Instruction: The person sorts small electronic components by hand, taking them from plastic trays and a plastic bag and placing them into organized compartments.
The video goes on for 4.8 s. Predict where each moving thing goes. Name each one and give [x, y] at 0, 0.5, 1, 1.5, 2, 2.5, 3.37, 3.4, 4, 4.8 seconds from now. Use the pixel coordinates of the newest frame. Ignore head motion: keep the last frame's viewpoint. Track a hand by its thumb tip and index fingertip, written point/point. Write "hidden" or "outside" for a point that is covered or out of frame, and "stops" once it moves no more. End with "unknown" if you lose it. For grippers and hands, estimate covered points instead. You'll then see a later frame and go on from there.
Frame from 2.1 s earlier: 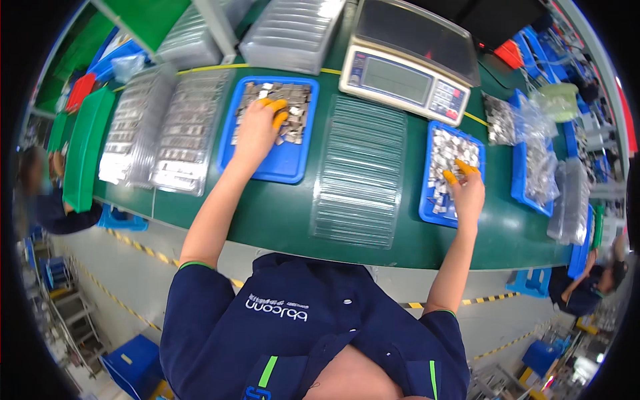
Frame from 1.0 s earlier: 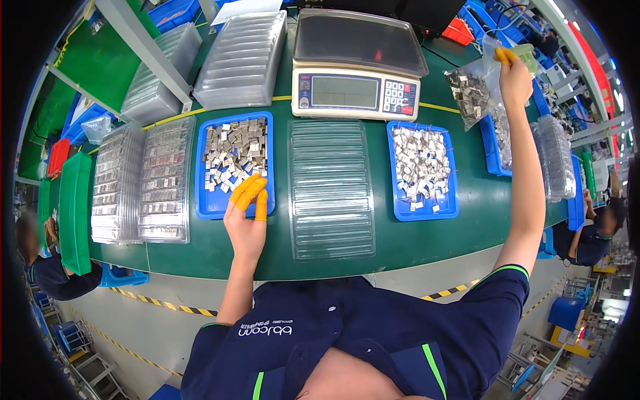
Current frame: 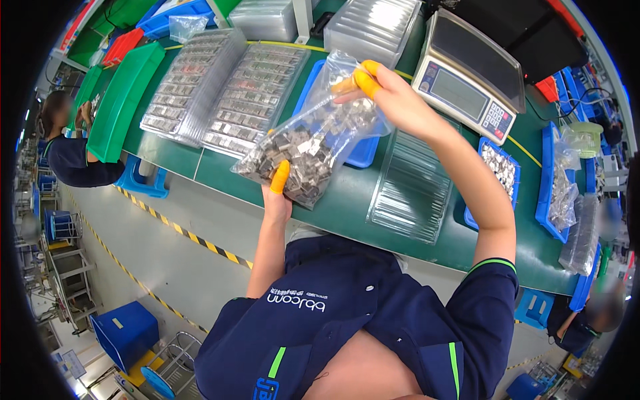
clear plastic bag of metal parts: [305, 142] [295, 131] [278, 124] [265, 119] [265, 112] [266, 105] [275, 100] [275, 100] [312, 105] [566, 159]
left hand: [284, 167]/[279, 149] [267, 146]/[265, 135] [250, 129]/[251, 114] [229, 124]/[230, 105] [223, 111]/[231, 98] [222, 108]/[222, 94] [235, 108]/[233, 90] [232, 110]/[230, 93] [266, 121]/[280, 108] [337, 141]/[339, 128]
right hand: [354, 78]/[347, 80] [347, 81]/[334, 81] [341, 72]/[328, 74] [333, 74]/[324, 78] [343, 63]/[334, 71] [347, 50]/[337, 56] [347, 48]/[339, 54] [346, 49]/[339, 54] [371, 22]/[360, 20] [606, 141]/[608, 136]

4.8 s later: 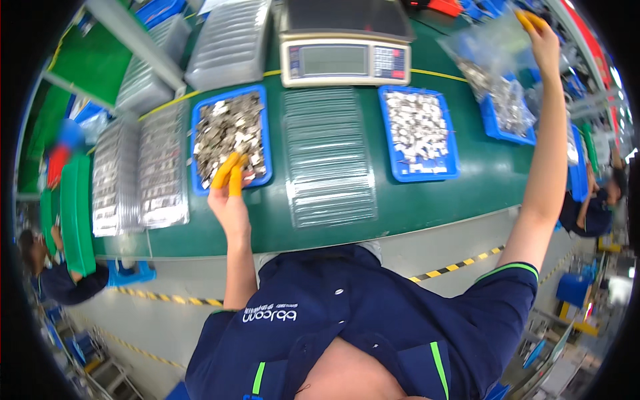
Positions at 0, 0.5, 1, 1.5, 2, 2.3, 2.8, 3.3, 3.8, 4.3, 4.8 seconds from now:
clear plastic bag of metal parts: [490, 60] [462, 54] stops
left hand: [236, 170]/[234, 157] [203, 166]/[185, 153] [210, 182]/[200, 170] [184, 177]/[178, 169] [196, 162]/[193, 157] [199, 164]/[195, 160] [209, 163]/[201, 157] [227, 168]/[219, 162] [200, 205]/[192, 200] [207, 203]/[195, 199] [211, 205]/[198, 202]
right hand: [526, 20]/[525, 14] [494, 43]/[505, 41] [259, 105]/[246, 93] [206, 130]/[206, 120] [208, 109]/[214, 100] [213, 150]/[201, 127] [248, 142]/[230, 130] [349, 157]/[346, 140] [193, 154]/[188, 128] [207, 140]/[202, 127] [210, 150]/[206, 129]

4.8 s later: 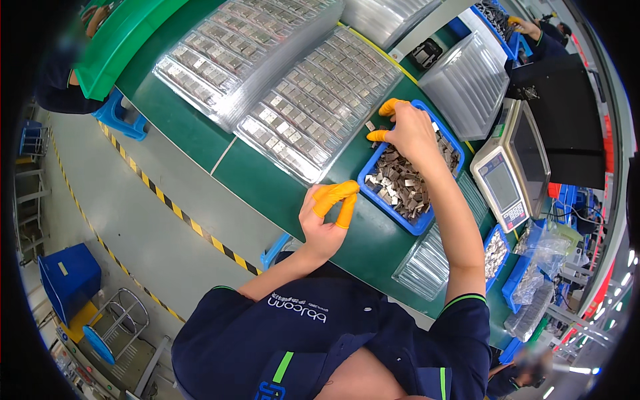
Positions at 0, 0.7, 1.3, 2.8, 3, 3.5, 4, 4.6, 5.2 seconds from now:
left hand: [351, 197]/[349, 187] [344, 196]/[344, 185] [350, 193]/[349, 183] [348, 192]/[347, 181] [347, 193]/[346, 183] [346, 189]/[344, 178] [349, 194]/[348, 183] [361, 198]/[367, 187] [349, 189]/[353, 178]
right hand: [376, 135]/[389, 113] [373, 143]/[372, 130] [379, 143]/[382, 125] [380, 139]/[382, 132] [401, 148]/[406, 134] [369, 135]/[381, 123] [413, 175]/[426, 149] [411, 207]/[450, 183] [411, 201]/[444, 176]

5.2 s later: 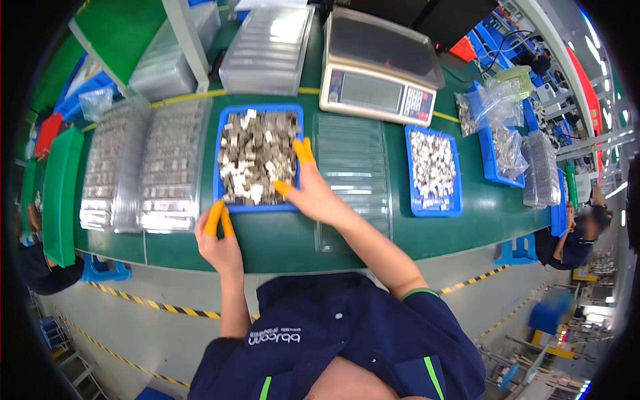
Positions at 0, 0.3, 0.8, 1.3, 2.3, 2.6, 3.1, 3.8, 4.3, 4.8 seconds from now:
clear grooved plastic tray: [352, 182] [352, 182] [353, 188] [351, 199] [346, 206] stops
small metal connector shell: hidden hidden hidden hidden [348, 163] [349, 168] [349, 169] [358, 184] [367, 190] hidden
small white connector insert: hidden hidden hidden hidden [362, 156] [357, 166] [364, 164] [367, 186] hidden hidden
left hand: [227, 216]/[220, 207] [291, 219]/[292, 210] [347, 227]/[357, 218] [348, 238]/[356, 230] [342, 169]/[344, 154] [351, 179]/[351, 169] [346, 177]/[344, 164] [353, 189]/[352, 176] [363, 191]/[362, 172] [362, 190]/[361, 168]
right hand: [277, 186]/[297, 141] [403, 162]/[415, 146] [408, 170]/[411, 163] [430, 160]/[431, 154] [367, 162]/[367, 148] [362, 170]/[361, 160] [370, 168]/[368, 157] [369, 190]/[366, 178] [368, 201]/[358, 183] [369, 191]/[361, 179]

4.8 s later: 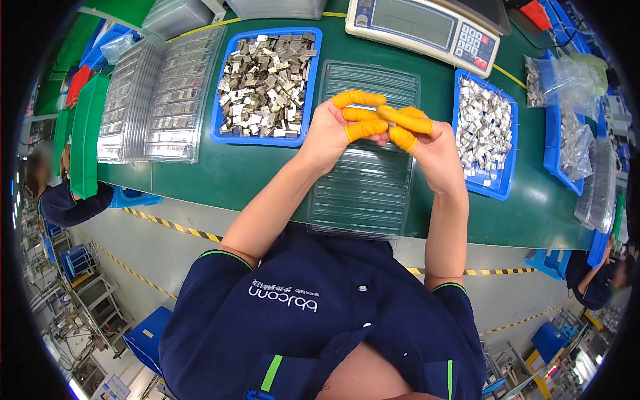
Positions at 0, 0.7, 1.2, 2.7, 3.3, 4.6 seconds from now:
small metal connector shell: hidden hidden [341, 109] [337, 71] stops
small metal connector shell: hidden hidden hidden hidden [311, 77] [355, 121]
left hand: [380, 131]/[385, 104] [357, 130]/[364, 131] [331, 124]/[339, 125] [310, 55]/[306, 39] [303, 88]/[308, 65] [346, 129]/[352, 112]
right hand: [389, 134]/[382, 117] [377, 138]/[384, 103] [355, 120]/[356, 109] [484, 133]/[487, 128] [491, 123]/[502, 110] [362, 139]/[362, 122]

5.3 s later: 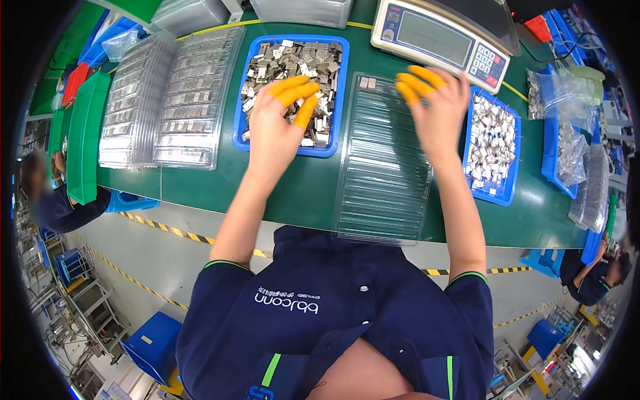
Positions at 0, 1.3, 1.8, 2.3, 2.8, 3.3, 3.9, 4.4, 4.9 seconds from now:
small metal connector shell: hidden [405, 143] [400, 169] [378, 152] [379, 83] stops
small metal connector shell: hidden hidden hidden hidden hidden hidden [379, 113] [384, 128] hidden
small white connector insert: hidden [416, 142] [406, 171] hidden hidden hidden hidden hidden hidden
small white connector insert: hidden hidden hidden hidden hidden hidden [461, 125] [388, 133] [419, 131]
left hand: [311, 102]/[313, 87] [395, 155]/[399, 140] [386, 178]/[393, 163] [369, 163]/[373, 146] [320, 72]/[319, 59] [324, 66]/[324, 57] [373, 124]/[376, 113] [376, 130]/[389, 119] [359, 109]/[354, 95]
right hand: [409, 92]/[410, 79] [427, 152]/[436, 132] [414, 176]/[422, 155] [384, 158]/[386, 147] [388, 95]/[388, 84] [479, 142]/[484, 134] [466, 133]/[473, 122] [398, 145]/[399, 129] [425, 142]/[430, 128]

